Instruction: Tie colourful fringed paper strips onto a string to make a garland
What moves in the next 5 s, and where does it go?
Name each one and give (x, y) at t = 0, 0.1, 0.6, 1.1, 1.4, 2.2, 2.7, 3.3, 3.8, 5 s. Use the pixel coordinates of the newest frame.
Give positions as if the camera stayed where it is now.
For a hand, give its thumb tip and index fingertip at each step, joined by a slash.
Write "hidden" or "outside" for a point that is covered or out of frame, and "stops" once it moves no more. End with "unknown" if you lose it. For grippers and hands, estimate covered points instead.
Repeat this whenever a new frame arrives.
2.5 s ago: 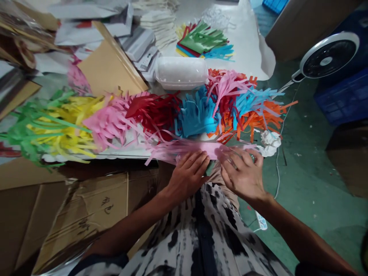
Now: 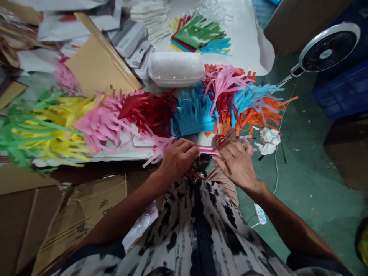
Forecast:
pink fringed paper strip: (206, 151) (206, 151) (204, 150) (199, 149) (209, 151) (204, 149) (205, 150) (198, 162) (195, 195) (176, 156)
left hand: (199, 152)/(199, 153) (198, 150)/(196, 151) (195, 148)/(191, 146) (180, 151)/(184, 151) (202, 152)/(202, 152) (197, 144)/(194, 145) (193, 154)/(197, 153) (194, 170)/(197, 167) (226, 185)/(223, 182) (187, 128)/(187, 127)
right hand: (216, 155)/(217, 152) (217, 154)/(218, 153) (218, 152)/(220, 152) (224, 158)/(216, 153) (218, 155)/(217, 152) (218, 150)/(217, 149) (216, 155)/(211, 152) (208, 163)/(202, 161) (234, 158)/(225, 159) (188, 78)/(184, 87)

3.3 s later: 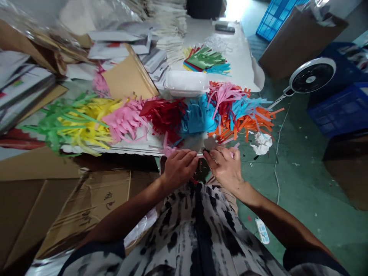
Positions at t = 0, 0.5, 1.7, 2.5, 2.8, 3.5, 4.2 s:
pink fringed paper strip: (201, 155) (199, 169) (186, 142) (174, 142) (169, 143) (169, 142) (182, 156)
left hand: (197, 161)/(199, 160) (222, 152)/(221, 158) (196, 120)/(195, 122) (173, 124)/(174, 132) (165, 123)/(166, 130) (181, 132)/(183, 136) (195, 140)/(194, 145)
right hand: (209, 156)/(204, 154) (230, 145)/(223, 144) (197, 87)/(194, 93) (183, 89)/(186, 89) (181, 81)/(182, 85) (189, 126)/(185, 129) (199, 140)/(197, 142)

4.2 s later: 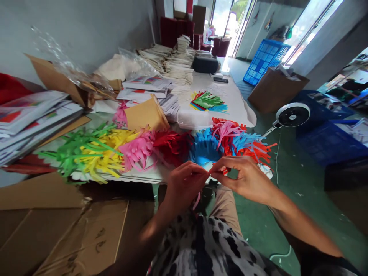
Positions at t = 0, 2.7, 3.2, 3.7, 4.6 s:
pale yellow fringed paper strip: hidden hidden (94, 147) (103, 146) (97, 144)
left hand: (209, 174)/(208, 178) (60, 160)/(64, 148) (69, 169)/(69, 148) (101, 152)/(100, 148) (98, 153)/(101, 151)

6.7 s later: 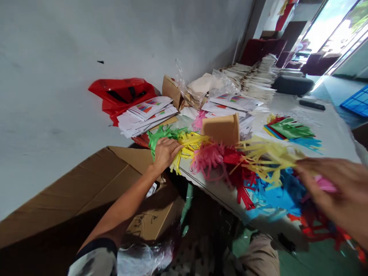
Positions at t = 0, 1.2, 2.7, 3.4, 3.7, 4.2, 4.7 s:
pale yellow fringed paper strip: (274, 156) (262, 176) stops
yellow fringed paper strip: hidden (190, 147) (218, 128) (364, 221) outside outside outside
left hand: (183, 146)/(181, 148) (183, 150)/(184, 150) (182, 152)/(184, 151) (237, 153)/(238, 150) outside outside outside/(361, 224)
right hand: (290, 181)/(284, 175) (198, 151)/(197, 155) (245, 115)/(241, 120) outside outside outside outside

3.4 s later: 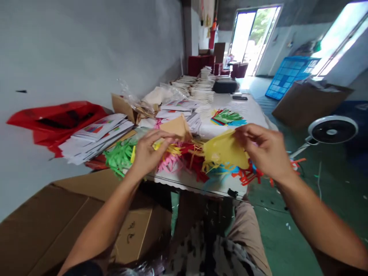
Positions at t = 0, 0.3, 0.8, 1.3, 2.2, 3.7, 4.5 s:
yellow fringed paper strip: (226, 151) (244, 171) (266, 188) (257, 180) (240, 184) (241, 185) (242, 189)
left hand: (170, 140)/(174, 139) (241, 156)/(240, 154) (271, 167)/(269, 167) (255, 179)/(247, 159) (224, 193)/(214, 193) (237, 193)/(240, 193) (232, 184)/(227, 187)
right hand: (238, 134)/(235, 139) (261, 151)/(253, 153) (277, 169)/(270, 158) (271, 171)/(265, 170) (257, 182)/(254, 180) (257, 203)/(251, 195) (254, 187)/(260, 196)

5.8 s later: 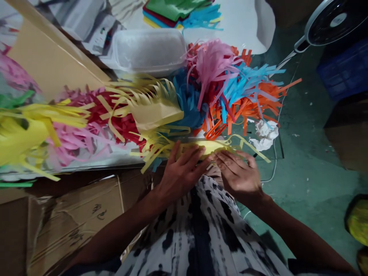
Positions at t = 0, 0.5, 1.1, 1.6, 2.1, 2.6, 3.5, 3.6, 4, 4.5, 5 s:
yellow fringed paper strip: (205, 148) (197, 154) (199, 154) (200, 152) (200, 151) (198, 150) (200, 153) (202, 153) (204, 153) (203, 153) (199, 155)
left hand: (203, 168)/(213, 159) (176, 168)/(177, 169) (200, 166)/(207, 162) (192, 159)/(191, 160) (190, 150)/(185, 154) (189, 148)/(184, 152) (197, 169)/(204, 159) (195, 170)/(203, 161) (194, 169)/(203, 163) (197, 169)/(207, 158) (178, 169)/(179, 162)
right hand: (225, 167)/(212, 157) (225, 164)/(214, 160) (245, 160)/(246, 149) (225, 159)/(224, 157) (218, 149)/(224, 152) (214, 161)/(206, 152) (251, 158)/(248, 147) (254, 161)/(252, 149) (216, 156)/(216, 153) (215, 151)/(218, 149) (220, 163)/(212, 156)

